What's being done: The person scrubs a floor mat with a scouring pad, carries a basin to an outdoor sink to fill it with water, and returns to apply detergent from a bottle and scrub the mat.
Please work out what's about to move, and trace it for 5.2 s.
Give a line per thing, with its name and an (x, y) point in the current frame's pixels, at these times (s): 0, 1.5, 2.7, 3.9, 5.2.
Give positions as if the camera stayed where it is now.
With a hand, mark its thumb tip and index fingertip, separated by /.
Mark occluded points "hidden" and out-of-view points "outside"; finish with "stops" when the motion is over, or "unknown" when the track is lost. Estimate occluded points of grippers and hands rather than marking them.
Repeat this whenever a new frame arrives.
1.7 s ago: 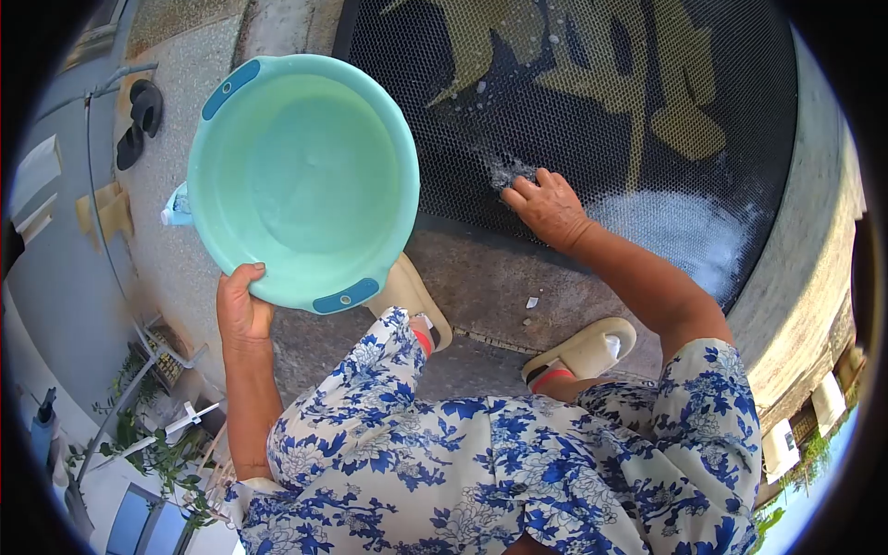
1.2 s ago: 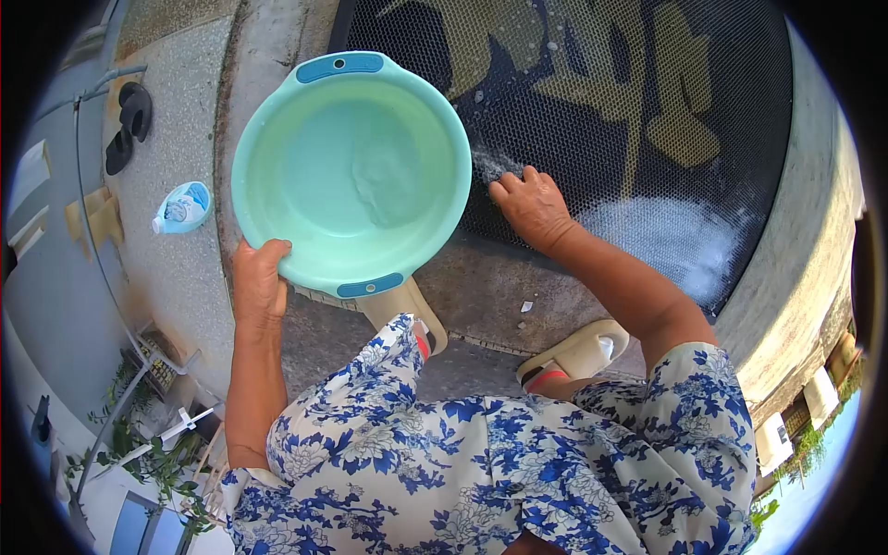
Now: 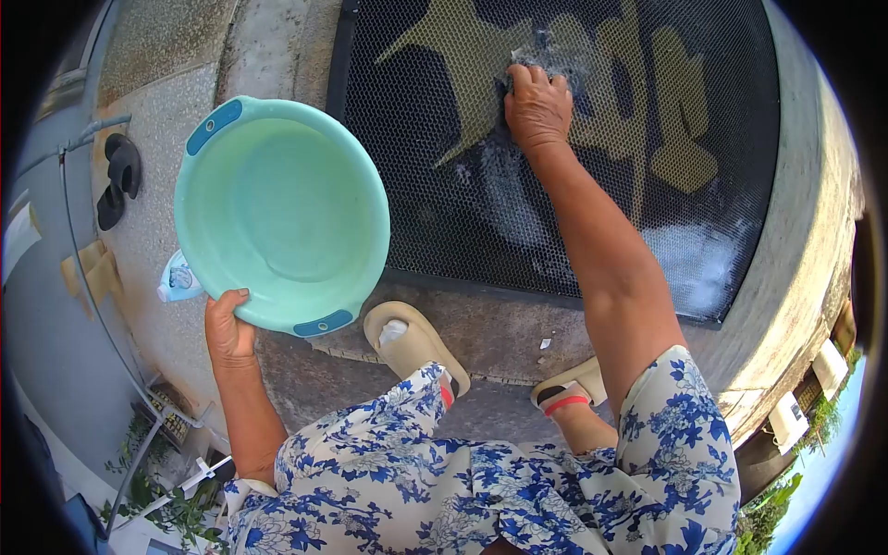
mint green plastic basin: (282, 216) (240, 224) (247, 196) (250, 203) (273, 202)
steel wool scouring pad: (529, 64) (366, 230) (396, 188) (497, 102) (466, 139)
left hand: (242, 293)/(236, 259) (231, 305)/(223, 280) (241, 282)/(235, 256) (243, 291)/(237, 265) (256, 292)/(249, 263)
right hand: (515, 97)/(515, 80) (380, 256)/(374, 252) (411, 209)/(404, 205) (505, 128)/(496, 106) (460, 182)/(462, 160)

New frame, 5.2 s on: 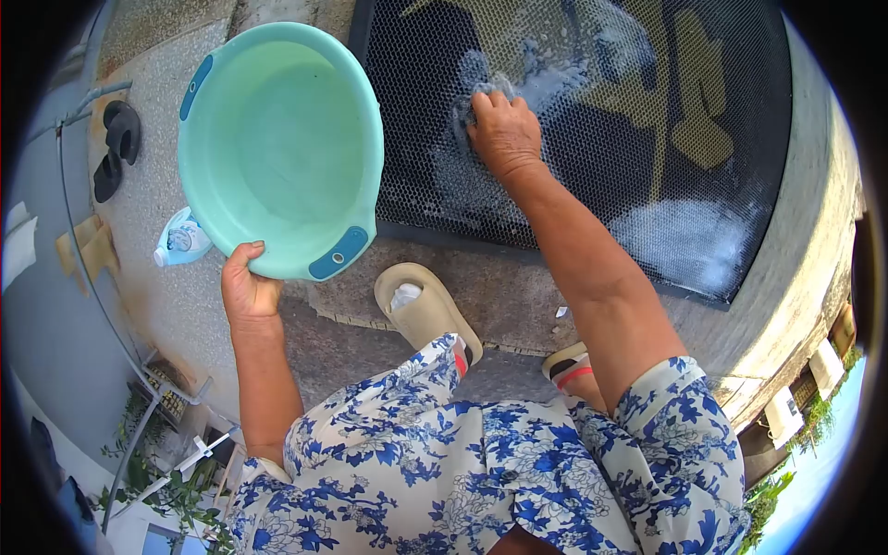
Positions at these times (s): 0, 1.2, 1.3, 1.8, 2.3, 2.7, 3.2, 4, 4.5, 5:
mint green plastic basin: (280, 151) (265, 159) (268, 157) (265, 161) (251, 160) (258, 151) (321, 127) (240, 121) (167, 141) (173, 128)
steel wool scouring pad: (486, 94) (494, 174) (496, 154) (557, 58) (374, 155) (547, 229) (624, 154) (646, 151) (669, 154) (698, 166)
left hand: (258, 245)/(251, 217) (257, 253)/(246, 222) (259, 251)/(250, 221) (253, 252)/(246, 224) (244, 246)/(234, 221) (248, 243)/(244, 218) (291, 222)/(284, 194) (258, 197)/(249, 178) (192, 183)/(195, 180) (182, 175)/(193, 180)
right hand: (478, 138)/(481, 114) (490, 193)/(491, 179) (492, 171)/(492, 163) (544, 71)/(557, 51) (377, 191)/(367, 184) (554, 249)/(543, 241) (631, 180)/(626, 164) (632, 175)/(639, 154) (660, 168)/(674, 153) (685, 176)/(698, 166)

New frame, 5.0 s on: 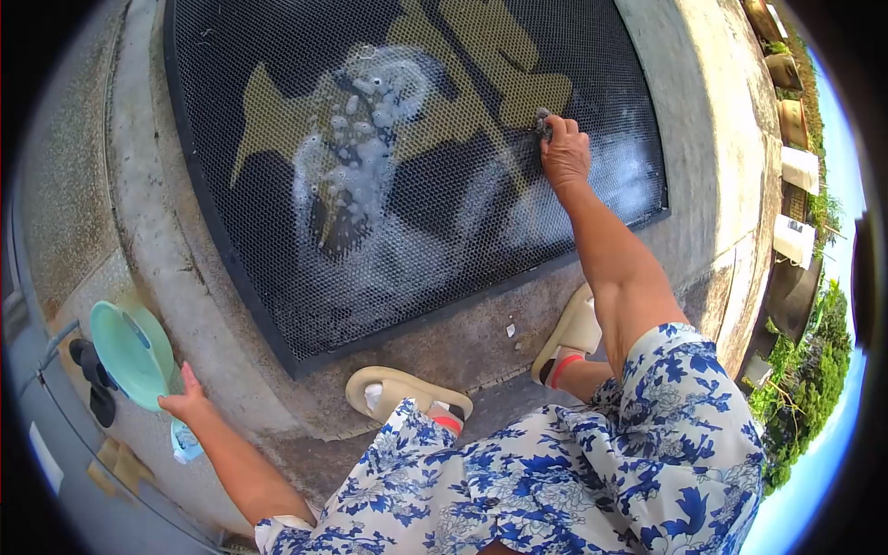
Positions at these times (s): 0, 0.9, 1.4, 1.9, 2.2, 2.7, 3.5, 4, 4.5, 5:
steel wool scouring pad: (544, 125) (376, 176) (418, 35) (486, 23) (491, 179) (497, 218) (631, 153) (534, 193) (549, 144) (519, 124)
left hand: (160, 386)/(171, 385) (415, 294)/(374, 245) (424, 296)/(381, 248) (421, 300)/(374, 248) (419, 297)/(374, 246) unknown
right hand: (539, 143)/(543, 125) (385, 200)/(374, 195) (411, 69)/(401, 57) (484, 49)/(481, 31) (503, 175)/(498, 171) (514, 221)/(505, 215) (629, 169)/(634, 152) (544, 213)/(537, 209) (558, 166)/(556, 158) (526, 150)/(525, 138)

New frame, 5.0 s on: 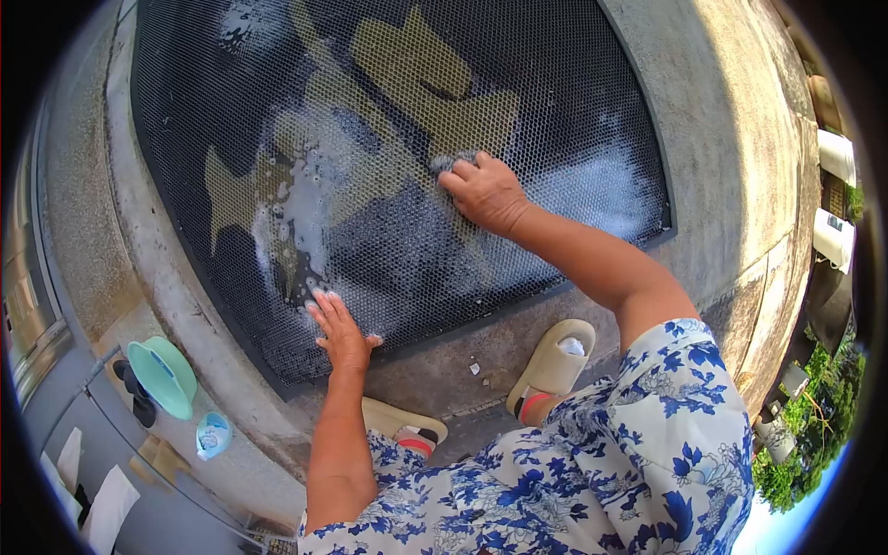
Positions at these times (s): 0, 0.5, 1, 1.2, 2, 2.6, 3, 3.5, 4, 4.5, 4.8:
steel wool scouring pad: (451, 165) (439, 132) (433, 184) (433, 182) (441, 183) (439, 187) (433, 184) (293, 160) (387, 245) (458, 138) (488, 59)
left hand: (377, 342)/(331, 296) (376, 340)/(331, 297) (314, 303)/(277, 312) (284, 287)/(260, 317) (421, 166)/(409, 131) (395, 139)/(363, 124) (318, 271)/(278, 282) (345, 279)/(288, 281) unknown
right hand: (463, 193)/(458, 181) (452, 168)/(438, 149) (446, 200)/(428, 181) (444, 199)/(430, 178) (445, 201)/(436, 177) (443, 202)/(433, 177) (434, 196)/(424, 174) (305, 176)/(296, 168) (411, 252)/(396, 246) (472, 166)/(463, 147) (495, 78)/(491, 65)

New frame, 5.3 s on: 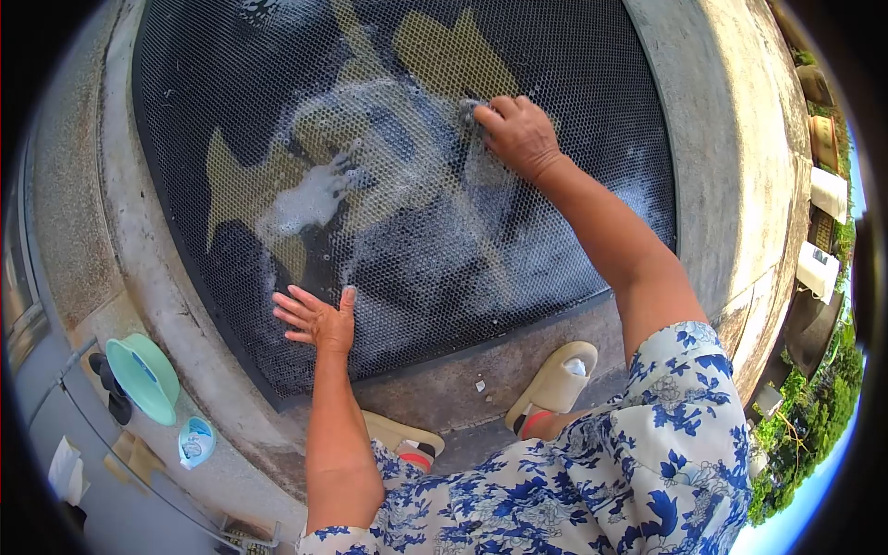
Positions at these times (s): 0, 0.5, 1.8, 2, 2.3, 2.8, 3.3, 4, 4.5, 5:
steel wool scouring pad: (476, 111) (457, 174) (416, 78) (350, 246) (293, 125) (301, 131) (445, 224) (549, 104) (534, 186) (519, 247)
right hand: (489, 133)/(480, 120) (471, 181)/(460, 174) (416, 103)/(408, 82) (363, 260)/(353, 254) (316, 142)/(302, 133) (332, 143)/(312, 138) (464, 214)/(453, 209) (554, 133)/(553, 115) (549, 198)/(545, 182) (538, 261)/(526, 246)

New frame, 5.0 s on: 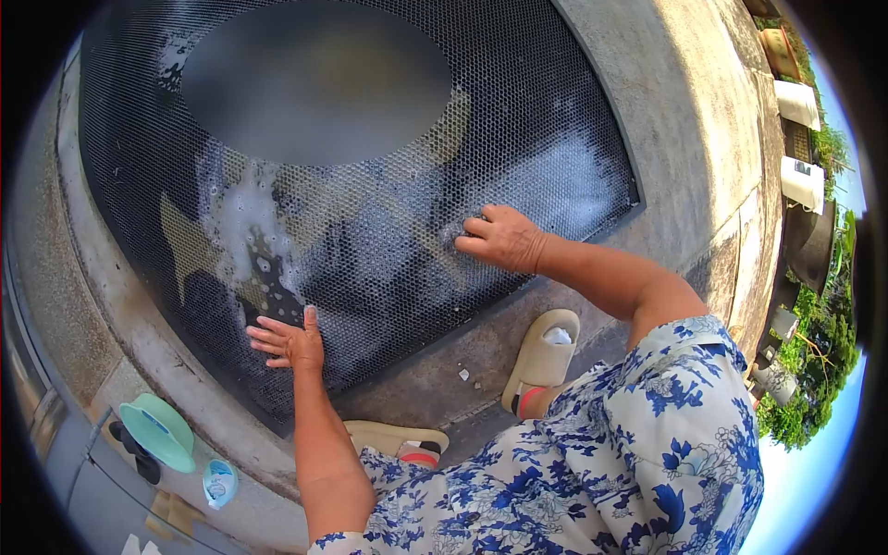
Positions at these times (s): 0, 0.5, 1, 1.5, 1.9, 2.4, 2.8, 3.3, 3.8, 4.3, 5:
steel wool scouring pad: (459, 230) (464, 239) (512, 215) (579, 195) (626, 162) (595, 131) (469, 279) (440, 299) (441, 214) (538, 100) (549, 199)
right hand: (484, 239)/(464, 228) (484, 251)/(468, 241) (515, 239)/(510, 220) (566, 217)/(574, 198) (607, 178)/(618, 162) (575, 152)/(579, 137) (478, 285)/(470, 285) (454, 299)/(452, 298) (454, 226)/(448, 224) (533, 128)/(536, 110) (547, 207)/(546, 191)

